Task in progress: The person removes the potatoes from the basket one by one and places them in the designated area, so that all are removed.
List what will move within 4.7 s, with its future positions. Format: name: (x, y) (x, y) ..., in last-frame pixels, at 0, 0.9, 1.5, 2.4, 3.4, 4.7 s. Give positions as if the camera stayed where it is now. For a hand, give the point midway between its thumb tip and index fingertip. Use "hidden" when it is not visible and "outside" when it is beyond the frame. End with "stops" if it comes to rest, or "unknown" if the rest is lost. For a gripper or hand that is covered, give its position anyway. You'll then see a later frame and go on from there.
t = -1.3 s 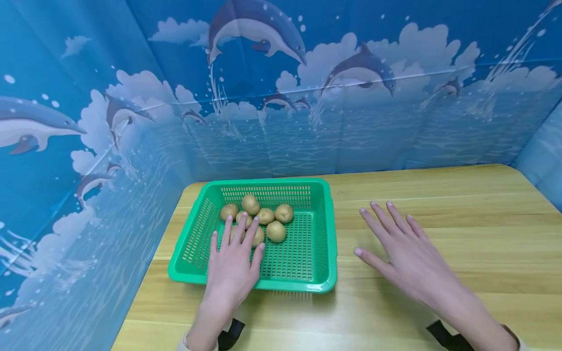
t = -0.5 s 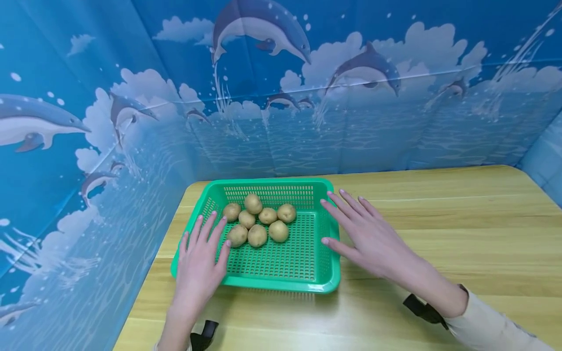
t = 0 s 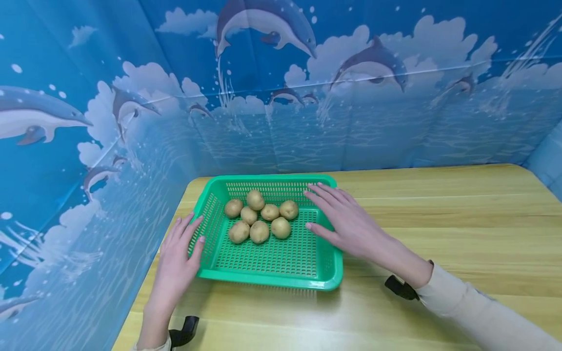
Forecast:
right hand: (313, 210) (297, 206) (292, 206) (293, 212) (293, 220) (286, 213)

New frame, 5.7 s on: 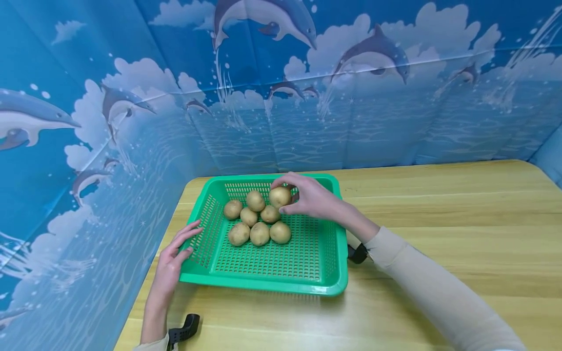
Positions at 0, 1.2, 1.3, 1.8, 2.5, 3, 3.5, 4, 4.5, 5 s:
small brown potato: (280, 197) (325, 192) (330, 192) (348, 191) (369, 200) (374, 209) (378, 213) stops
right hand: (284, 201) (331, 193) (335, 193) (354, 193) (374, 203) (379, 213) (381, 213) (378, 211) (380, 214) (383, 207)

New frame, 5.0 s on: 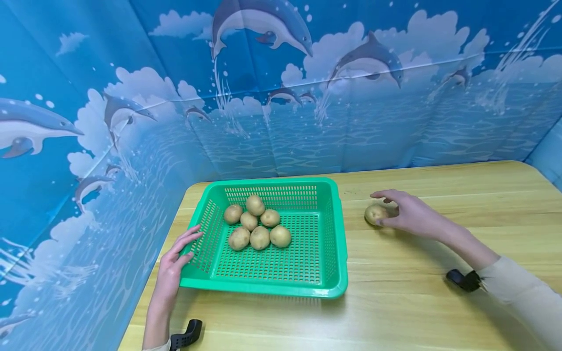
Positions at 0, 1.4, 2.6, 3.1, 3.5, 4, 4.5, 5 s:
right hand: (381, 208) (326, 204) (275, 196) (261, 198) (260, 204) (259, 206) (258, 206) (254, 203)

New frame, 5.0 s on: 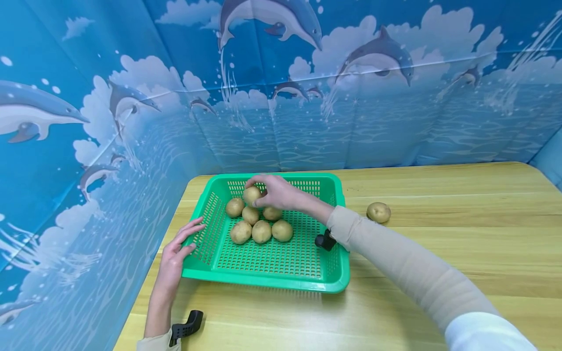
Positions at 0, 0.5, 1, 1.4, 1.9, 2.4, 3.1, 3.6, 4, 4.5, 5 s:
large brown potato: (252, 196) (249, 189) (249, 176) (264, 177) (290, 177) (313, 183) (344, 187) (370, 190) (386, 194) (403, 200) (409, 206)
right hand: (258, 197) (254, 190) (256, 177) (271, 178) (298, 179) (321, 184) (351, 185) (373, 189) (391, 195) (407, 202) (413, 207)

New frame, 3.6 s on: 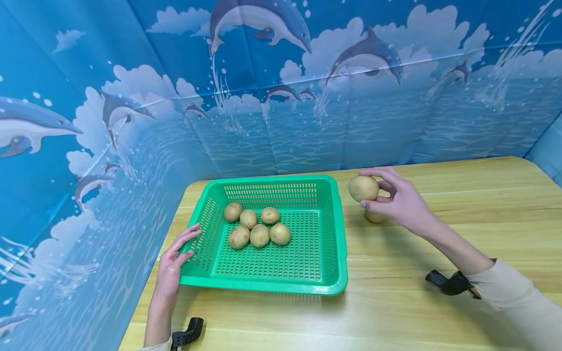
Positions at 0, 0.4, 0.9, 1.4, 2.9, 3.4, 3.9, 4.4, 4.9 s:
large brown potato: (364, 189) (380, 193) (397, 198) (404, 204) (401, 210) stops
right hand: (368, 188) (386, 194) (402, 200) (409, 205) (409, 208) (408, 210) (406, 208) (398, 200) (375, 204)

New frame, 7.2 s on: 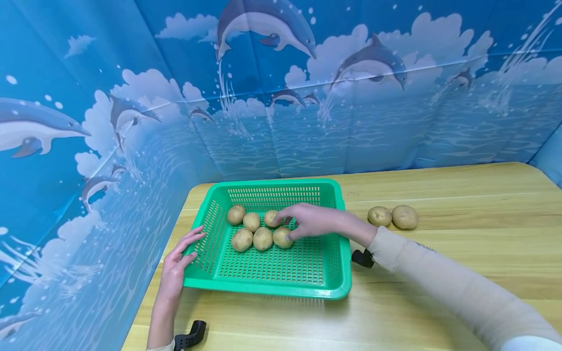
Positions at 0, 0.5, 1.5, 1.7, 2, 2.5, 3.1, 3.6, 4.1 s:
round yellowish potato: (283, 237) (283, 238) (280, 239) (278, 237) (276, 232) (274, 223) (281, 216) (291, 212) (300, 213)
right hand: (288, 232) (292, 239) (289, 243) (286, 239) (283, 234) (281, 225) (288, 219) (297, 214) (306, 216)

